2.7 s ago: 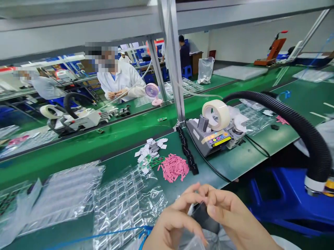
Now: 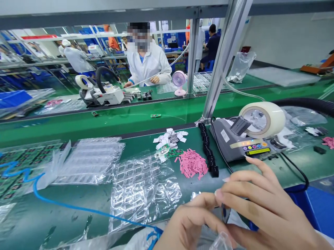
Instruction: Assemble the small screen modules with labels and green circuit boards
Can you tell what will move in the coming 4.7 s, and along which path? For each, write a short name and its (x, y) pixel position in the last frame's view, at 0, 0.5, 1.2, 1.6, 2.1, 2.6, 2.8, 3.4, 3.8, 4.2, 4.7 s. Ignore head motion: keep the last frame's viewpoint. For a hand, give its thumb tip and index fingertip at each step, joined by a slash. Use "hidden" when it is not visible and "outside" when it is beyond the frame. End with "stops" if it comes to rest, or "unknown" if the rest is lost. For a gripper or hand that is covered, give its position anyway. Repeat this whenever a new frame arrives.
small dark LCD screen: (224, 212) (219, 209) (209, 231) (196, 212) (195, 214) (195, 207) (191, 206) (181, 196) (187, 204) (189, 201) (199, 203)
clear plastic screen frame: (221, 241) (202, 231) (209, 233) (196, 213) (195, 215) (195, 209) (191, 206) (181, 197) (187, 204) (189, 201) (199, 204)
left hand: outside/(241, 248) (189, 237)/(222, 238) (199, 238)/(211, 213) (189, 206)/(203, 196) (186, 204)/(202, 201) (186, 202)/(199, 192) (182, 201)/(196, 192) (174, 186)/(187, 188) (176, 195)/(191, 192) (177, 199)/(190, 189) (192, 208)/(199, 189)
right hand: (225, 211)/(216, 202) (218, 217)/(218, 195) (216, 237)/(207, 209) (207, 214)/(192, 196) (201, 226)/(192, 199) (199, 235)/(192, 193) (203, 232)/(198, 186) (199, 175)/(201, 177) (199, 173)/(201, 177) (215, 204)/(210, 211) (228, 218)/(221, 224)

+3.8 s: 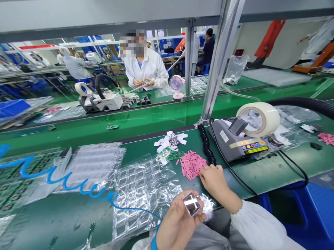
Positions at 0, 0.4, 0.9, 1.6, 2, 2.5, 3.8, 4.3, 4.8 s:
small dark LCD screen: (192, 204) (194, 201) (203, 202) (208, 213) (212, 219) (189, 206) hidden hidden (187, 186)
clear plastic screen frame: (192, 205) (194, 201) (203, 203) (209, 215) (212, 221) (190, 208) hidden hidden (187, 188)
pink rubber connector strip: hidden hidden (214, 194) (211, 211) (205, 208) (185, 197) hidden hidden hidden
white backing label: hidden hidden hidden hidden hidden hidden (209, 184) (208, 185) (198, 178)
left hand: (180, 196)/(194, 192) (182, 200)/(193, 189) (196, 207)/(202, 188) (203, 214)/(210, 199) (204, 211)/(219, 205) (180, 199)/(193, 197) unknown
right hand: (201, 174)/(203, 178) (218, 202)/(214, 209) (231, 215)/(225, 221) (222, 205)/(220, 216) (213, 199)/(209, 210) (188, 155)/(189, 161) (218, 195)/(210, 192) (212, 189)/(202, 181) (224, 196)/(222, 201)

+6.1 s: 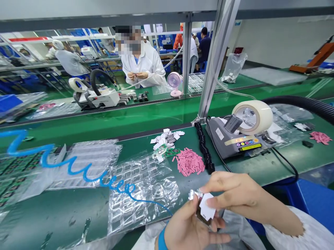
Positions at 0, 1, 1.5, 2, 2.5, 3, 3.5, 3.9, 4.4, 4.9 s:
small dark LCD screen: (202, 215) hidden hidden hidden hidden (217, 201) (213, 199) (207, 194) (178, 197) (161, 187)
clear plastic screen frame: (204, 216) hidden hidden hidden (210, 200) (217, 201) (213, 200) (207, 196) (177, 198) (161, 187)
pink rubber connector strip: hidden hidden hidden hidden (216, 196) (216, 191) (213, 190) (206, 187) (182, 183) (162, 180)
white backing label: (208, 207) (204, 220) (202, 215) (215, 226) (205, 202) hidden hidden hidden hidden hidden
piece of clear tape: hidden hidden hidden hidden hidden (251, 158) (224, 200) (209, 196) hidden hidden
left hand: (195, 192)/(213, 214) (194, 202)/(213, 212) (198, 201)/(209, 204) (206, 200)/(227, 217) (217, 205)/(217, 200) (210, 195)/(211, 197) (208, 193)/(211, 198) (202, 188)/(203, 195) (174, 190)/(174, 196) (159, 183)/(162, 182)
right hand: (217, 205)/(205, 213) (205, 231)/(204, 237) (204, 232)/(191, 231) (233, 241)/(207, 211) (228, 195)/(220, 182) (253, 153)/(252, 159) (227, 201)/(231, 213) (210, 190)/(215, 196) (177, 156)/(181, 158) (174, 148)/(175, 146)

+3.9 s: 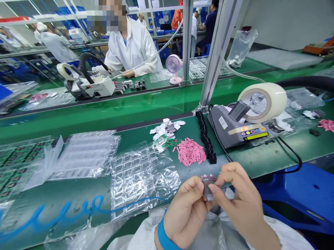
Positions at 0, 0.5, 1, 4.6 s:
small dark LCD screen: (209, 186) (178, 187) (160, 178) hidden
clear plastic screen frame: (209, 187) (178, 189) (160, 178) hidden
pink rubber connector strip: (208, 178) (183, 175) (162, 171) hidden
small green circuit board: hidden (173, 143) (173, 138) (202, 182)
left hand: (204, 180)/(205, 186) (174, 181)/(174, 186) (158, 174)/(161, 173) (206, 188)/(203, 184)
right hand: (213, 182)/(218, 187) (176, 147)/(181, 148) (173, 139)/(175, 136) (203, 189)/(198, 184)

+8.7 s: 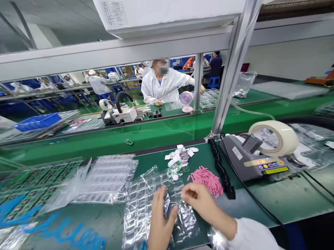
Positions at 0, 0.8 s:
clear plastic screen frame: (171, 208) (236, 204)
left hand: (175, 202)/(167, 187) (232, 197)/(238, 193)
right hand: (180, 193)/(181, 197) (233, 187)/(236, 193)

